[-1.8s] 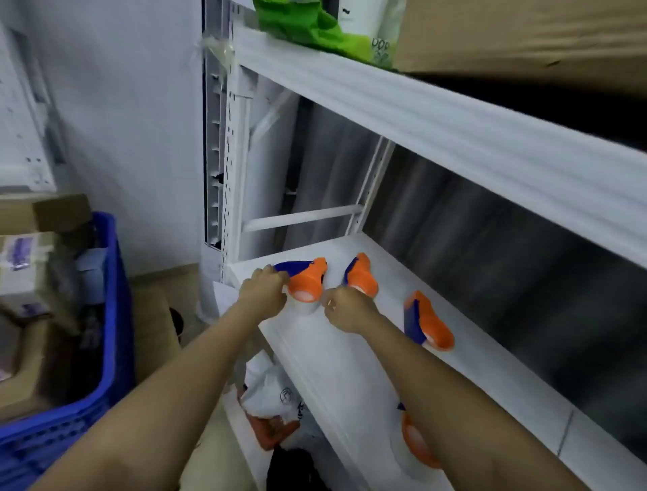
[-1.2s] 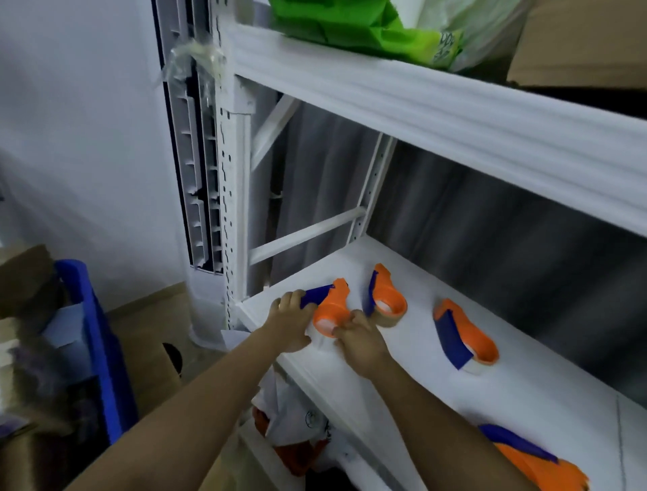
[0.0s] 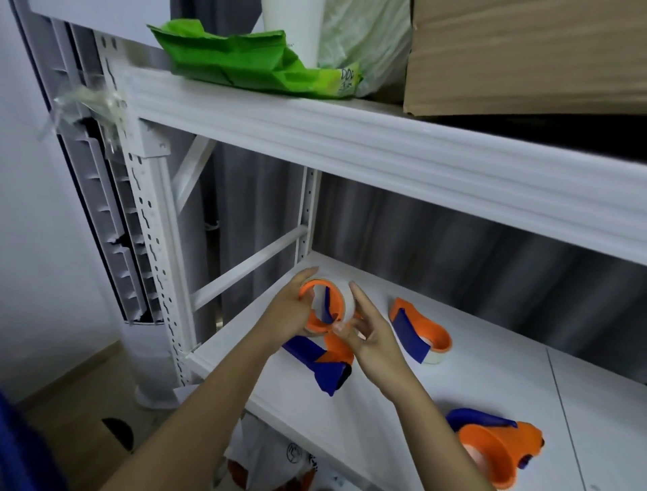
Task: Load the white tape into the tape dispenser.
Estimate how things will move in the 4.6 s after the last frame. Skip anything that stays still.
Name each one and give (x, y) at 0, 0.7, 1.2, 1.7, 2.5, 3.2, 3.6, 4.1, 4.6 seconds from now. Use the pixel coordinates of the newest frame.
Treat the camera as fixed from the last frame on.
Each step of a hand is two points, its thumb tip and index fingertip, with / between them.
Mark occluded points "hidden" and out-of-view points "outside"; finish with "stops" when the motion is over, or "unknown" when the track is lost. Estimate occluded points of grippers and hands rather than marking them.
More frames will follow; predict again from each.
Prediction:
orange and blue tape dispenser: (326, 344) (329, 334) (326, 319) (327, 321) (335, 355) (334, 370) (348, 377) (390, 404) outside
thin white tape roll: (333, 304) (330, 300) (328, 292) (327, 289) (343, 321) (360, 329) (376, 338) (428, 374) outside
left hand: (326, 292)/(319, 265) (317, 288)/(319, 263) (320, 277)/(314, 257) (312, 270)/(310, 254) (330, 291)/(335, 284) (344, 293)/(349, 288) (362, 298)/(368, 299) (426, 337)/(424, 329) outside
right hand: (329, 320)/(347, 280) (338, 307)/(340, 276) (337, 300)/(347, 268) (337, 301)/(342, 268) (368, 318)/(353, 300) (350, 314)/(367, 299) (360, 328)/(388, 308) (441, 342)/(433, 343) outside

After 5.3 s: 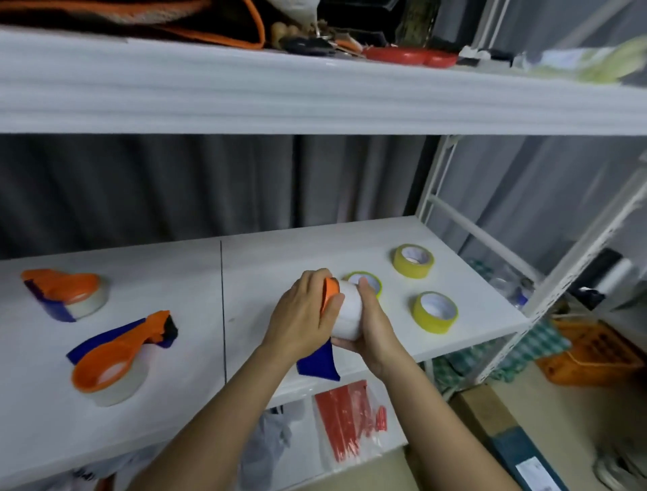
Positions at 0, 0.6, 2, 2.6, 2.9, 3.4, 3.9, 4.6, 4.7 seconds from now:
orange and blue tape dispenser: (321, 349) (395, 293) (446, 275) (435, 282) (437, 283) (468, 278) (474, 289) (499, 310) (500, 308)
thin white tape roll: (347, 310) (413, 264) (464, 273) (474, 275) stops
yellow tape roll: (435, 312) (435, 312) (435, 312) (429, 311) (435, 300) (452, 272) (461, 274) (479, 281) (480, 280)
left hand: (336, 292)/(331, 279) (384, 238)/(384, 252) (440, 244)/(424, 239) (434, 255)/(415, 246) (431, 254)/(414, 247) (461, 248)/(443, 242) (470, 256)/(448, 250) (487, 254)/(470, 265) (491, 253)/(472, 262)
right hand: (354, 279)/(334, 290) (415, 249)/(413, 239) (455, 285)/(459, 257) (441, 327)/(418, 285) (438, 300)/(433, 281) (465, 253)/(458, 252) (482, 256)/(464, 252) (507, 266)/(478, 256) (509, 263)/(477, 254)

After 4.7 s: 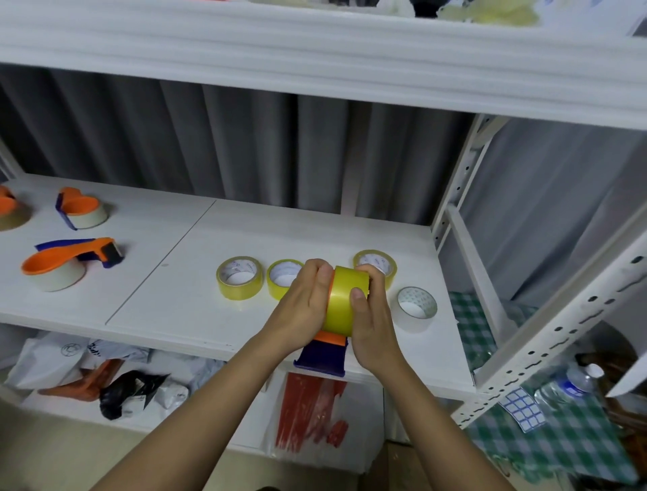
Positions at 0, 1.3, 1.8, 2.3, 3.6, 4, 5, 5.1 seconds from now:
orange and blue tape dispenser: (327, 337) (316, 308) (300, 304) (298, 301) (329, 330) stops
yellow tape roll: (346, 301) (320, 266) (302, 262) (297, 264) (336, 296) stops
left hand: (325, 263)/(337, 274) (295, 229)/(322, 248) (273, 226)/(310, 253) (293, 255)/(292, 271) (333, 306)/(333, 304) (331, 285)/(320, 303) (336, 307)/(331, 304) (337, 299)/(326, 303)
right hand: (353, 285)/(350, 268) (338, 275)/(344, 273) (312, 279)/(312, 257) (320, 266)/(323, 247) (344, 295)/(345, 277) (330, 324)/(340, 280) (337, 327)/(349, 285) (337, 327)/(349, 284)

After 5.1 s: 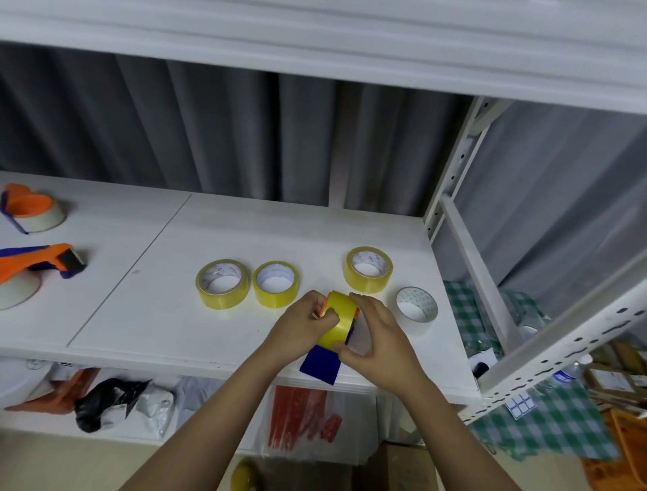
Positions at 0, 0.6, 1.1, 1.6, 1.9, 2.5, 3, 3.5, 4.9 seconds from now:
orange and blue tape dispenser: (326, 351) (325, 350) (323, 346) (329, 338) (332, 332) (336, 328) stops
yellow tape roll: (338, 320) (334, 321) (331, 323) (332, 330) (329, 338) (336, 337) stops
left hand: (334, 310)/(322, 316) (328, 327)/(330, 312) (330, 306)/(327, 318) (332, 302)/(311, 322) (332, 304)/(305, 323) (329, 330)/(322, 338) (332, 326)/(322, 338) (333, 320)/(320, 336) (330, 319)/(332, 333)
right hand: (336, 343)/(347, 292) (341, 313)/(338, 311) (338, 327)/(333, 297) (336, 323)/(338, 319) (343, 321)/(342, 329) (341, 345)/(335, 305) (342, 348)/(334, 305) (343, 344)/(335, 304) (365, 336)/(352, 330)

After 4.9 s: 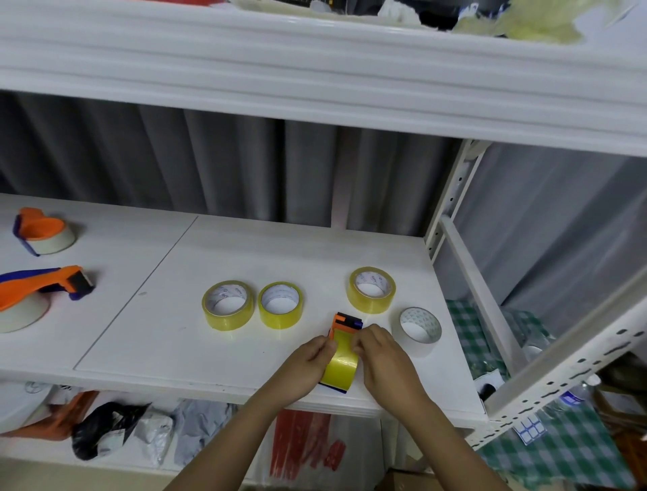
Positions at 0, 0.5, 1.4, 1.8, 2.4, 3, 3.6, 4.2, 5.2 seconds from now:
orange and blue tape dispenser: (342, 350) (342, 350) (340, 351) (339, 357) (344, 353) (351, 350) (350, 353) (350, 335) (339, 327)
yellow tape roll: (341, 360) (343, 361) (342, 362) (338, 366) (339, 357) (342, 356) (339, 355) (333, 342) (321, 332)
left hand: (335, 341)/(337, 354) (340, 353)/(331, 361) (338, 348)/(325, 361) (336, 342)/(331, 360) (339, 330)/(331, 344) (341, 333)/(341, 345) (329, 330)/(335, 331) (346, 356)/(334, 321) (337, 333)/(321, 320)
right hand: (370, 357)/(357, 351) (363, 339)/(358, 345) (343, 342)/(343, 342) (348, 335)/(345, 337) (357, 328)/(353, 334) (375, 331)/(367, 331) (374, 333)/(366, 334) (365, 329)/(362, 330) (361, 309)/(357, 317)

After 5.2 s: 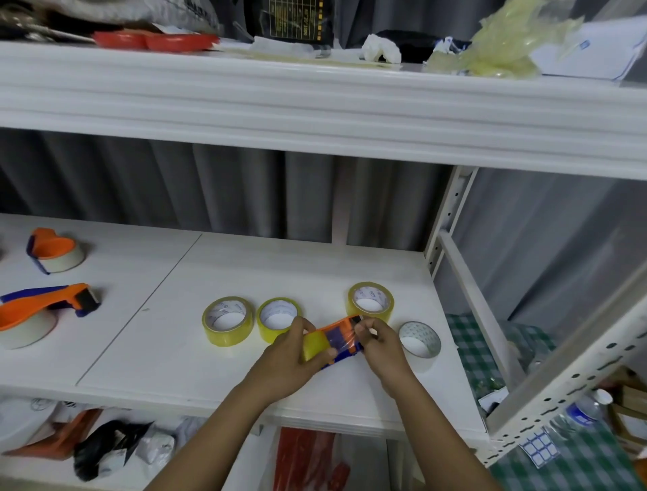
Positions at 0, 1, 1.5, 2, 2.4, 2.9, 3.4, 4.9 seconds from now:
orange and blue tape dispenser: (334, 342) (334, 340) (335, 338) (333, 329) (330, 331) (327, 330) stops
yellow tape roll: (315, 347) (312, 347) (314, 345) (310, 340) (308, 343) (304, 337) stops
left hand: (332, 349)/(316, 335) (324, 336)/(309, 335) (316, 335)/(313, 332) (320, 326)/(304, 328) (309, 331)/(300, 331) (317, 318)/(308, 324) (314, 314)/(305, 320) (312, 314)/(300, 320)
right hand: (357, 325)/(352, 332) (364, 320)/(361, 327) (369, 323)/(365, 329) (368, 320)/(365, 325) (371, 318)/(368, 322) (367, 325)/(363, 330) (371, 326)/(367, 335) (367, 321)/(363, 333)

